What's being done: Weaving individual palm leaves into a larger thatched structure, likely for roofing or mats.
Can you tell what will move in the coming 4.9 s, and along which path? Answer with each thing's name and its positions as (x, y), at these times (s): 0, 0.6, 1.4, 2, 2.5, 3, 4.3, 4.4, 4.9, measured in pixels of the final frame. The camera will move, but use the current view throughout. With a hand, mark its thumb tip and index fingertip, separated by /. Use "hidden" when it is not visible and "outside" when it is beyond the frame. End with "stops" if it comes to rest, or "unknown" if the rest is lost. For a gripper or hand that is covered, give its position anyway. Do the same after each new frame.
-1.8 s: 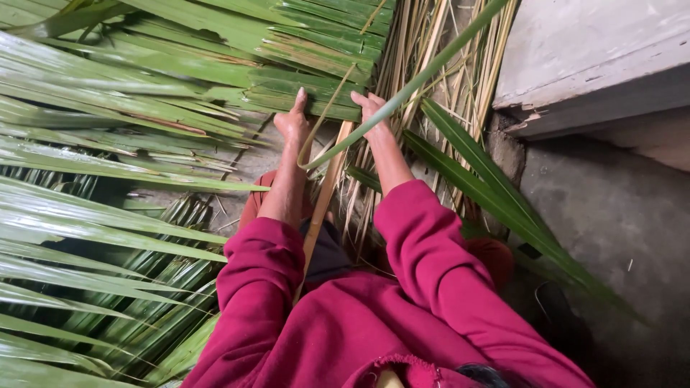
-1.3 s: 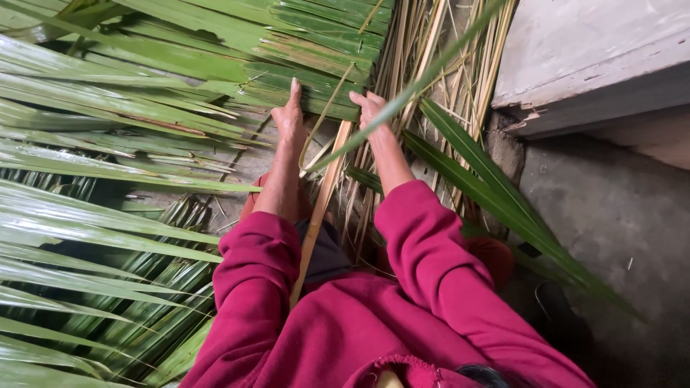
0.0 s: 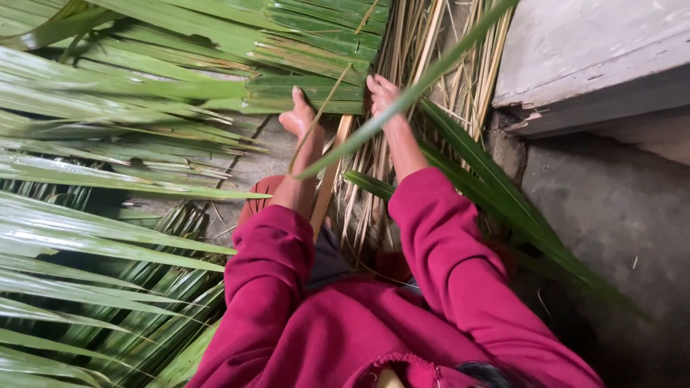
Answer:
folded green palm leaf: (304, 95) (305, 87) (306, 91) (308, 85) (312, 90) (314, 94) (314, 88) stops
long thin stitching strip: (383, 116) (383, 116) (383, 116) (406, 157) (310, 282) (423, 299) (291, 227) (283, 217) (226, 204)
left hand: (297, 86)/(295, 106) (305, 76)/(298, 89) (338, 82)/(330, 96) (340, 81)/(343, 94) (339, 82)/(342, 98) (341, 85)/(340, 85) (351, 78)/(341, 98) (345, 71)/(343, 89) (348, 70)/(338, 84)
right hand: (368, 78)/(377, 76) (358, 75)/(378, 72) (352, 84)/(370, 77) (373, 28)/(371, 22) (368, 57)/(367, 58) (365, 69)/(366, 62) (365, 69)/(367, 75) (362, 67)/(373, 50) (380, 83)/(370, 78)

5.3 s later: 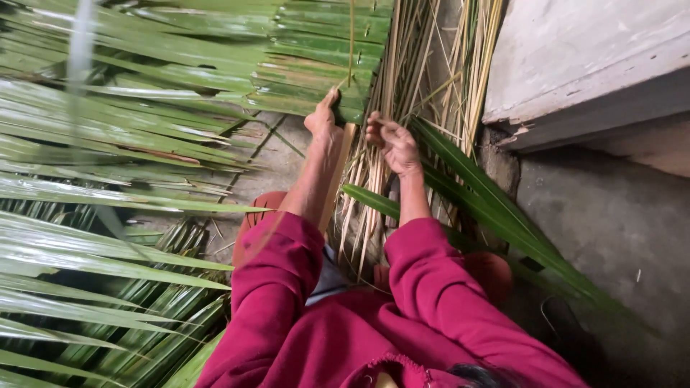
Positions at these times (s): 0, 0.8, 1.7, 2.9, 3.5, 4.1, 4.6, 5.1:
folded green palm leaf: (304, 102) (305, 106) (301, 106) (298, 115) stops
long thin stitching strip: (259, 246) (283, 379) (315, 361) (352, 324) (373, 46) (360, 37) stops
left hand: (336, 89)/(326, 102) (340, 90)/(326, 101) (333, 96)/(328, 108) (326, 150)/(313, 146) (331, 124)/(338, 93) stops
right hand: (381, 126)/(375, 114) (356, 115)/(356, 113) (339, 101)/(343, 103) (336, 125)/(337, 120) (337, 122)/(334, 120) (388, 61)/(399, 44) (368, 54)/(359, 51) (361, 71)/(351, 68)

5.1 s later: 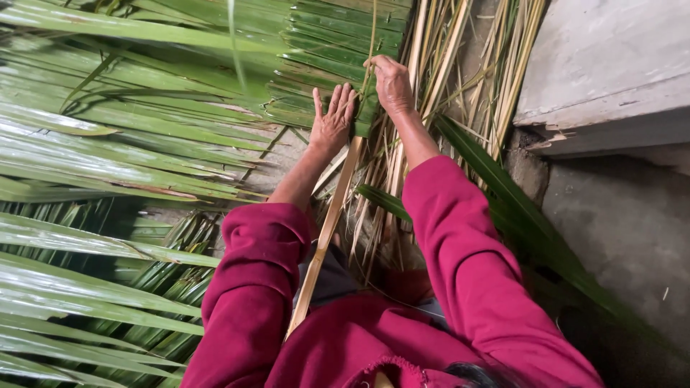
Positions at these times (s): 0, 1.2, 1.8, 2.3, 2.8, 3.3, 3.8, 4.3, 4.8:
long thin stitching strip: (373, 32) (379, 44) (382, 45) (382, 44) (371, 41) (381, 43) (369, 37) (368, 38) (358, 31)
left hand: (343, 120)/(352, 91) (353, 117)/(357, 89) stops
right hand: (377, 68)/(367, 65) (349, 120)/(359, 122) (351, 119)/(358, 117) (345, 122)/(352, 122) (347, 120)/(357, 115) (345, 128)/(358, 124) (352, 125)/(357, 121) (352, 120)/(359, 122) (345, 125)/(358, 126)

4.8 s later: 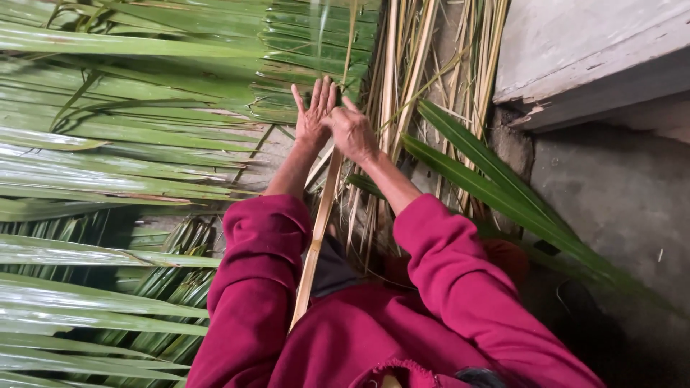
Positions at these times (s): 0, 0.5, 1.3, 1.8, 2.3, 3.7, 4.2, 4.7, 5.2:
long thin stitching strip: (325, 27) (317, 63) (326, 43) (326, 49) (327, 58) (337, 43) (347, 48) (346, 55) (301, 75)

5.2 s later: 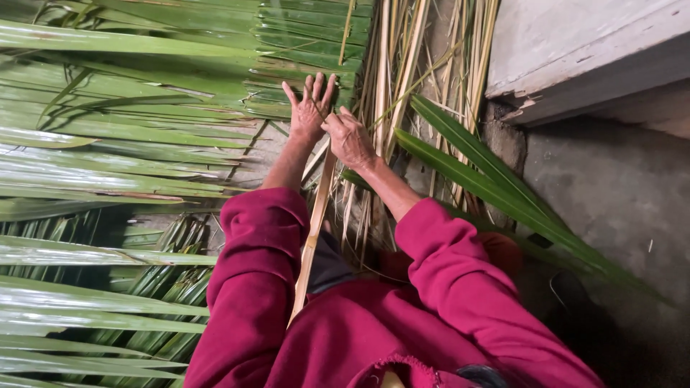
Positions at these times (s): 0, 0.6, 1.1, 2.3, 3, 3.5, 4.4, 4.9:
long thin stitching strip: (296, 70) (267, 67) (268, 79) (274, 72) (366, 61) (241, 121) stops
long green palm leaf: (479, 155) (479, 155) (479, 155) (479, 155) (479, 155) (478, 168) (470, 184) (413, 160)
long green palm leaf with yellowish base: (485, 188) (485, 188) (485, 188) (485, 188) (485, 188) (485, 188) (472, 203) (399, 191)
left hand: (328, 110)/(333, 76) (327, 106)/(335, 78) (332, 103)/(336, 77) (326, 105)/(333, 75) (322, 111)/(330, 80) (323, 154)/(322, 137) (367, 188)/(364, 173) (382, 152)/(379, 147)
right hand: (324, 125)/(330, 126) (322, 134)/(327, 135) (320, 143)/(326, 142) (324, 149)/(321, 151) (334, 100)/(344, 114) (439, 153)/(453, 131) (420, 166)/(423, 144) (403, 150)/(401, 139)

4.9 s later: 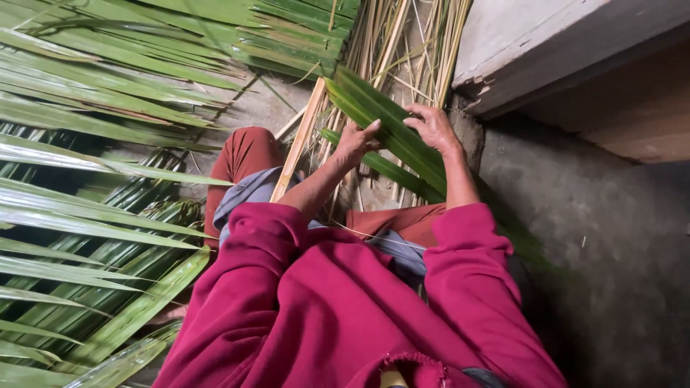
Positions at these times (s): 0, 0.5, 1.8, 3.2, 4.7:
long green palm leaf: (415, 131) (425, 140) (357, 81) (354, 77) (388, 81)
long green palm leaf with yellowish base: (410, 151) (415, 154) (350, 89) (342, 83) (391, 102)
left hand: (383, 120)/(379, 116) (367, 112)/(364, 120) (284, 56)/(278, 62) (286, 55)/(284, 62) (327, 52)/(317, 71)
right hand: (403, 122)/(402, 111) (388, 121)/(385, 110) (357, 71)/(360, 74) (338, 66)/(353, 77) (344, 51)/(350, 56)

